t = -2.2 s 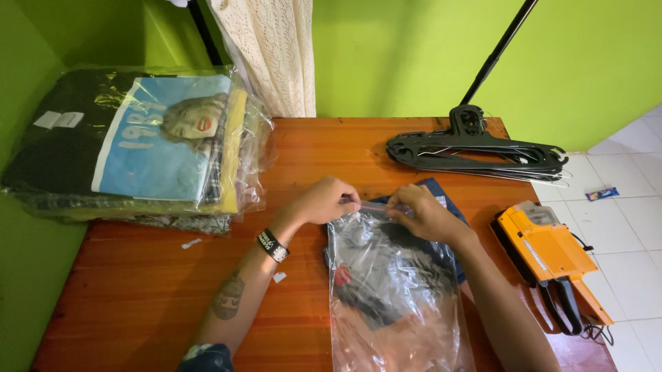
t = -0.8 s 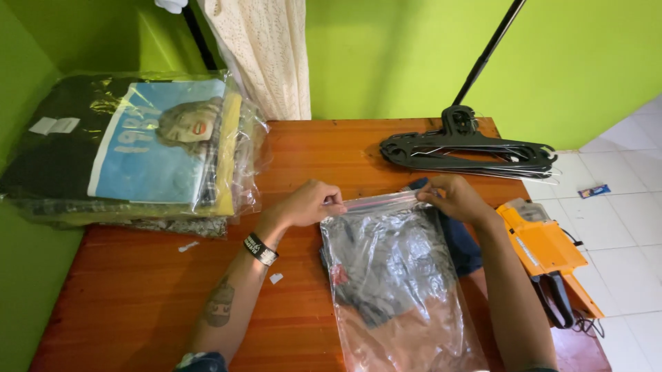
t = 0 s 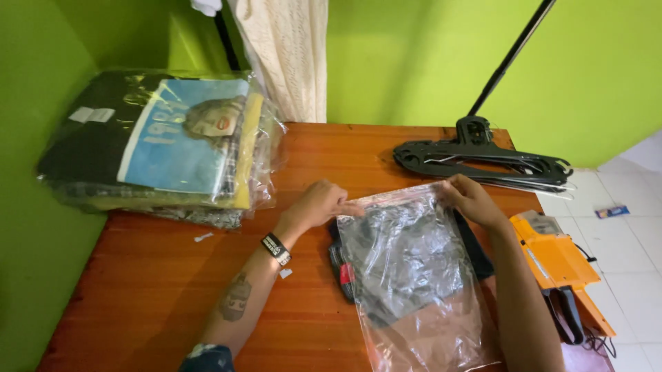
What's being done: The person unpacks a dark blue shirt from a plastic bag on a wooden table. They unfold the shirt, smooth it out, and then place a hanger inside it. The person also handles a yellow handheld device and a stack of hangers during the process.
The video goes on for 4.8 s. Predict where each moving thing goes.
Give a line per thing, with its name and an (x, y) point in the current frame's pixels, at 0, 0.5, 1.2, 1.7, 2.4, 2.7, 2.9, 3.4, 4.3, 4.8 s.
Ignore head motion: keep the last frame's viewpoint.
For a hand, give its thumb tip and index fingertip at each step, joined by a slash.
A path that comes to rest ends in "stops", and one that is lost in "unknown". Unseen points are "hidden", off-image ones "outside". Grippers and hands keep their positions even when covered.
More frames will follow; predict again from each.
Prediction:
clear plastic zip bag: (414, 281) (386, 272) (302, 294) (202, 310) (181, 294) (178, 289) (179, 291) (177, 288) (179, 291) (178, 294)
left hand: (363, 215)/(326, 208) (307, 216)/(286, 223) (184, 309)/(166, 314) (97, 342)/(91, 364) (138, 295)/(98, 280) (134, 294)/(92, 280) (134, 293)/(90, 279) (134, 293)/(94, 280) (140, 269)/(101, 252) (137, 271)/(99, 255)
right hand: (443, 190)/(443, 192) (420, 237)/(406, 197) (327, 251)/(308, 237) (236, 283)/(220, 254) (223, 340)/(211, 276) (237, 336)/(228, 293) (229, 365)/(217, 298) (241, 335)/(236, 258) (220, 333)/(222, 263) (219, 336)/(221, 266)

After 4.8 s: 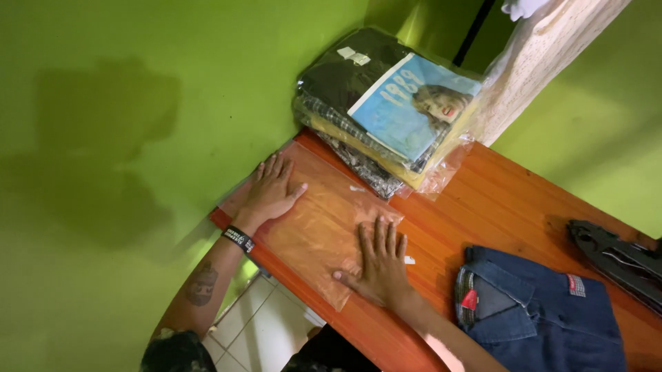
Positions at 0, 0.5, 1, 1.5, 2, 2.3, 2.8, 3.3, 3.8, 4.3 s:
dark blue button-up shirt: (538, 313) (538, 313) (553, 338) (562, 352) (499, 338) (510, 333) (524, 342) stops
left hand: (304, 186)/(288, 158) (309, 190)/(296, 162) (416, 259)/(419, 237) (481, 312)/(461, 297) (529, 253)/(523, 249) (518, 258)/(519, 227) (509, 293)/(516, 282) (515, 309)/(516, 300) (516, 305)/(513, 294) (518, 301)/(513, 297)
right hand: (334, 275)/(364, 224) (345, 268)/(377, 222) (519, 273)/(521, 257) (521, 288)/(542, 284) (538, 315)/(549, 339) (566, 307)/(578, 284) (528, 323)/(536, 311) (529, 314)/(535, 309) (514, 314)/(527, 303) (527, 309)/(533, 304)

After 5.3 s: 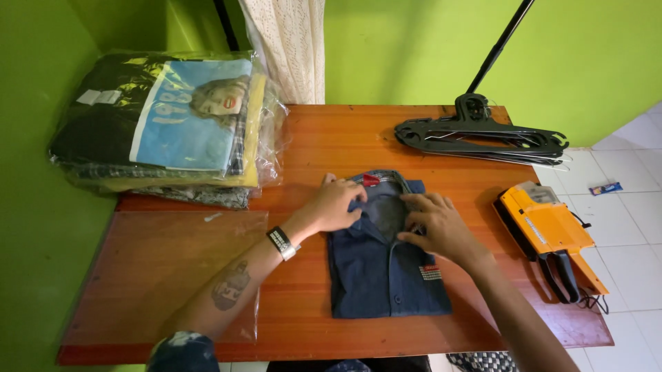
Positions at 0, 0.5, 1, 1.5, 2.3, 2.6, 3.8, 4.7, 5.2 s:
left hand: (360, 213)/(362, 203) (380, 254)/(381, 241) (390, 250)/(384, 241) (387, 246)/(386, 239) (386, 246)/(389, 240) (386, 244)/(385, 239) (362, 240)/(350, 236) (344, 244)/(356, 213) (328, 241)/(337, 232)
right hand: (402, 237)/(410, 225) (394, 256)/(395, 248) (401, 246)/(400, 240) (399, 240)/(395, 233) (398, 247)/(395, 250) (396, 243)/(398, 242) (428, 224)/(430, 218) (408, 214)/(408, 202) (424, 224)/(412, 213)

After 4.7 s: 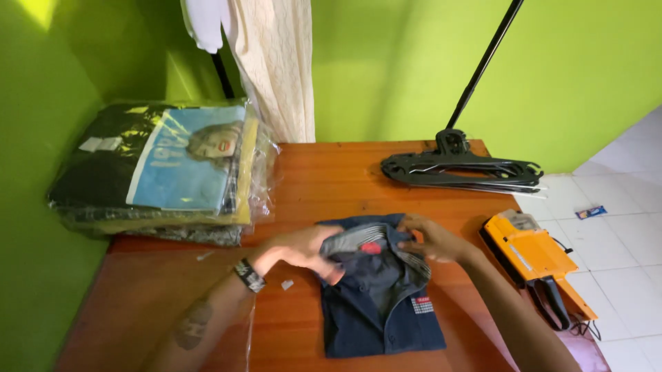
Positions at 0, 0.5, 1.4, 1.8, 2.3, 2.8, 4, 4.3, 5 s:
dark blue button-up shirt: (379, 288) (382, 291) (465, 245) (430, 255) (391, 295) (399, 304) (384, 296) (388, 298) (393, 294)
left hand: (337, 279)/(348, 248) (322, 276)/(331, 268) (384, 168)/(412, 136) (338, 136)/(333, 117) (323, 188)/(325, 182) (355, 208)/(359, 193) (365, 228)/(369, 204) (363, 237)/(369, 209) (371, 237)/(369, 201)
right hand: (399, 247)/(399, 235) (415, 257)/(402, 246) (519, 135)/(504, 112) (510, 101)/(509, 89) (447, 209)/(447, 196) (372, 338)/(369, 288) (395, 229)/(394, 215) (396, 236)/(399, 215) (415, 232)/(416, 222)

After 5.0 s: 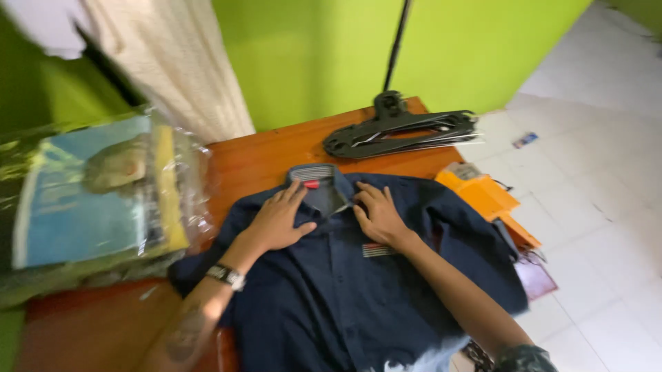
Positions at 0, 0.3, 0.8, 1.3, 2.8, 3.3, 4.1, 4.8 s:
dark blue button-up shirt: (346, 277) (341, 275) (345, 274) (346, 277) (291, 252) stops
yellow price label gun: (484, 200) (484, 200) (477, 199) (488, 193) (265, 126) (258, 145) (218, 156) (215, 156)
left hand: (312, 226)/(303, 188) (317, 224)/(307, 189) (320, 225)/(310, 189) (317, 229)/(309, 191) (163, 127)/(187, 97) (138, 193)/(140, 142) (101, 170)/(134, 139) (98, 169)/(128, 140)
right hand: (357, 209)/(356, 198) (451, 184)/(452, 171) (466, 207)/(486, 183) (476, 219)/(504, 167) (322, 163)/(322, 111) (309, 160)/(310, 112) (300, 162)/(302, 141) (299, 158)/(298, 142)

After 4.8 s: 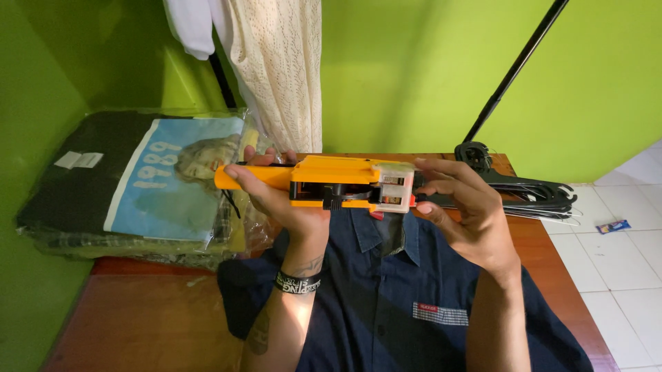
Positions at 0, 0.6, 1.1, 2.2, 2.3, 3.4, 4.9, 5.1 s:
left hand: (228, 173)/(252, 148) (228, 177)/(260, 160) (224, 174)/(252, 150) (221, 179)/(247, 153) stops
right hand: (416, 208)/(418, 191) (415, 204)/(416, 189) (413, 203)/(414, 188) (404, 201)/(412, 186) (405, 200)/(411, 186) (403, 195)/(411, 183) stops

